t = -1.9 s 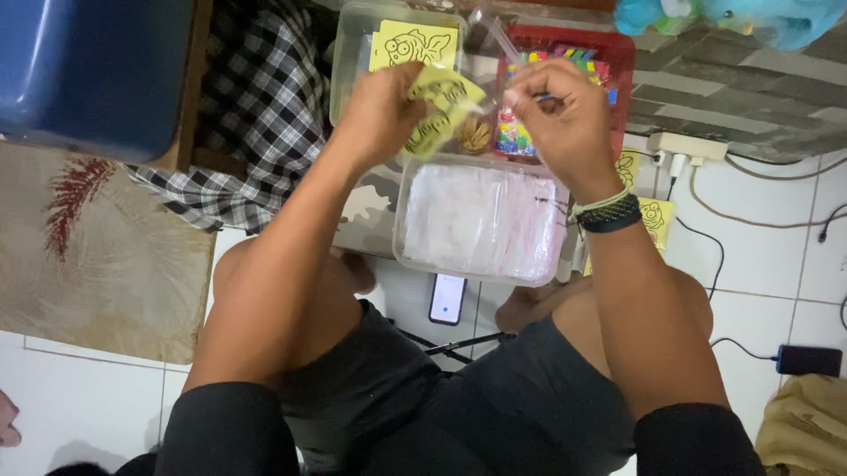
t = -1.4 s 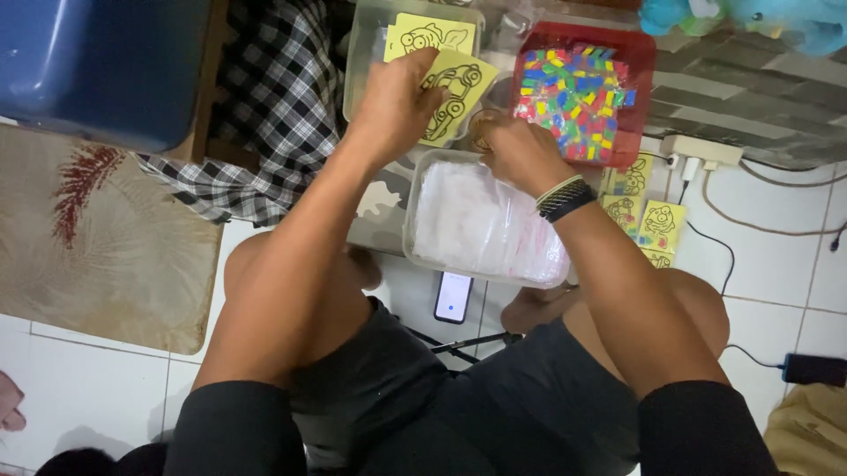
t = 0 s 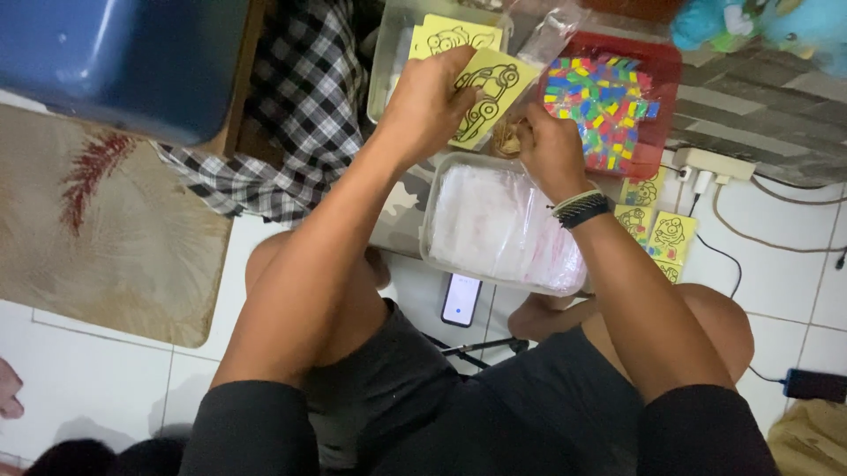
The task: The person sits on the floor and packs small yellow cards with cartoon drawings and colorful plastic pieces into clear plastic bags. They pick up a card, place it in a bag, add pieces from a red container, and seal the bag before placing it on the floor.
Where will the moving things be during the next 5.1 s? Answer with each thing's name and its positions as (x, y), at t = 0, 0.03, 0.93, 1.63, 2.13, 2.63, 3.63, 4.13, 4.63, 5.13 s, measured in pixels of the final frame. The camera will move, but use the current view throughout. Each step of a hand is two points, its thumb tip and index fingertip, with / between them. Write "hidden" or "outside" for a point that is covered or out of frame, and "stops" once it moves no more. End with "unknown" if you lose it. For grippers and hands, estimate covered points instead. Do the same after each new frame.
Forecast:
clear bag with yellow car card: (492, 93) (494, 92) (541, 142) (536, 147) (517, 122) (508, 119) (506, 120) (502, 116) (524, 133) (545, 146)
small packet of colorful pieces: hidden hidden hidden hidden hidden hidden hidden (636, 119) (641, 97) (606, 125)
thin wooden stick: hidden hidden (628, 92) (553, 117) hidden hidden hidden hidden hidden hidden
left hand: (470, 97)/(472, 78) (470, 96)/(472, 82) (519, 143)/(526, 130) (527, 150)/(534, 137) (506, 119)/(510, 107) (496, 116)/(496, 106) (494, 116)/(497, 106) (493, 114)/(495, 101) (506, 135)/(506, 116) (525, 149)/(521, 142)
right hand: (526, 131)/(521, 123) (530, 129)/(519, 121) (647, 83)/(661, 66) (557, 111)/(562, 97) (630, 125)/(621, 113) (606, 150)/(606, 148) (613, 143)/(612, 143) (662, 110)/(649, 103) (678, 106)/(703, 93) (612, 131)/(624, 114)

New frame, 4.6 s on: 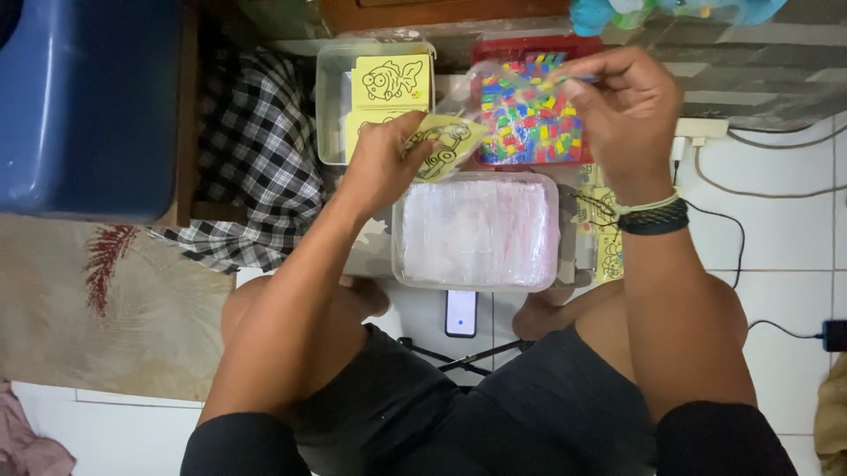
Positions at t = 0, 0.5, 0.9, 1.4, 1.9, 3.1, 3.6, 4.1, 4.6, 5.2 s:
clear bag with yellow car card: (446, 143) (464, 151) (470, 154) (467, 147) (469, 147) (468, 132) (484, 143) (472, 133) stops
small packet of colorful pieces: (532, 90) (510, 121) (489, 137) (481, 169) (490, 162) hidden (507, 161) (492, 151) (497, 152) (501, 154)
left hand: (429, 148)/(426, 130) (451, 156)/(446, 151) (460, 157)/(457, 151) (458, 150)/(462, 137) (465, 161)/(468, 135) (437, 118)/(435, 93) (452, 145)/(446, 74) (435, 120)/(440, 93) (440, 124)/(441, 94) (441, 130)/(440, 107)
right hand: (569, 90)/(582, 75) (518, 125)/(522, 108) (498, 128)/(503, 113) (502, 126)/(513, 84) (506, 125)/(513, 120) (501, 116)/(509, 138) (527, 94)/(519, 115) (508, 116)/(525, 57) (505, 116)/(506, 91) (505, 118)/(504, 99)

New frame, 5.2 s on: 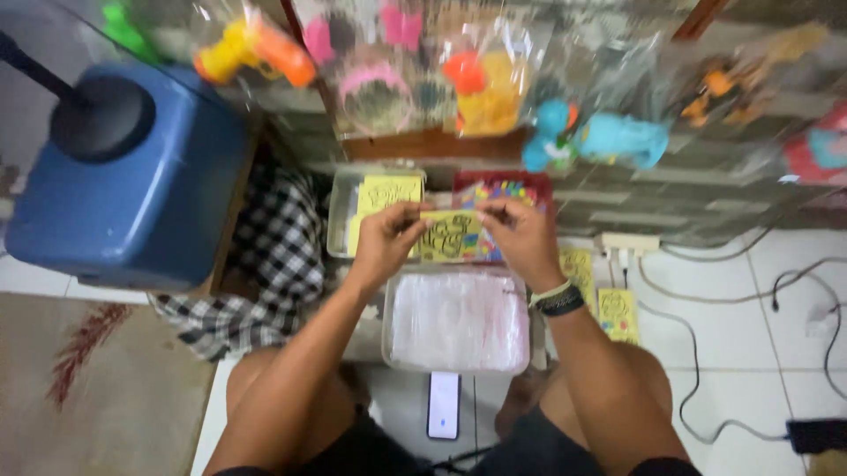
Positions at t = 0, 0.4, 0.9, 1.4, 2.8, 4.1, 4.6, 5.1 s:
clear bag with yellow car card: (454, 234) (451, 239) (449, 243) (455, 241) (612, 224) (627, 360) (611, 338) (611, 338)
small packet of colorful pieces: (476, 247) (476, 252) (470, 255) (472, 256) (645, 227) (632, 373) (631, 356) (631, 332)
left hand: (430, 226)/(430, 210) (423, 228)/(427, 222) (426, 232)/(425, 229) (425, 236)/(422, 226) (425, 240)/(427, 231) (431, 295)/(439, 275) (435, 291)/(442, 277) (422, 304)/(432, 264)
right hand: (479, 221)/(478, 207) (478, 226)/(473, 217) (476, 230)/(474, 224) (482, 222)/(483, 217) (649, 225)/(659, 219) (633, 368)/(635, 366) (635, 358)/(652, 360) (667, 268)/(667, 257)

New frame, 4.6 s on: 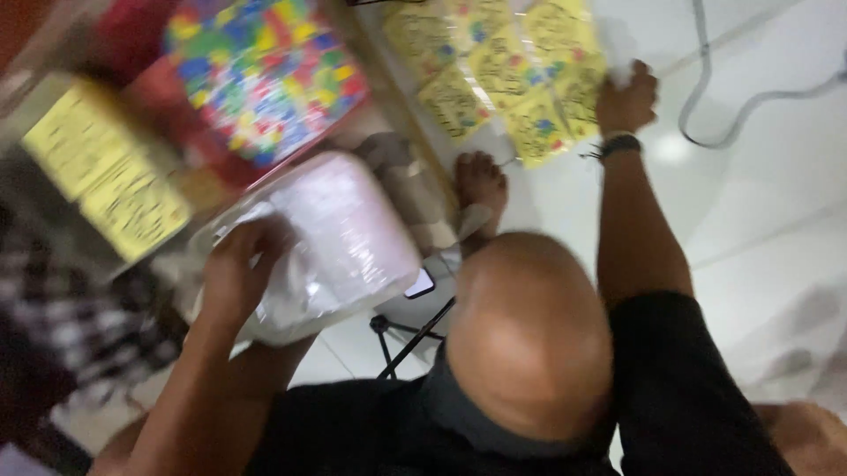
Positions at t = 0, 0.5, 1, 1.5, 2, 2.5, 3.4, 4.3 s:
small packet of colorful pieces: (584, 118) (544, 137) hidden hidden hidden hidden hidden hidden
empty clear plastic bag: hidden hidden (279, 223) (242, 256) (229, 262) (255, 234) (128, 279) outside
left hand: (281, 251)/(276, 225) (289, 261)/(253, 215) (269, 254)/(267, 243) (230, 279)/(221, 256) (232, 297)/(226, 281) (247, 269)/(246, 257) (150, 283)/(151, 281) outside
right hand: (609, 75)/(634, 61) outside (185, 271)/(165, 262) (283, 259)/(255, 239) (241, 243)/(235, 241) (269, 211)/(269, 209) (153, 260)/(73, 241) (133, 225)/(123, 221)

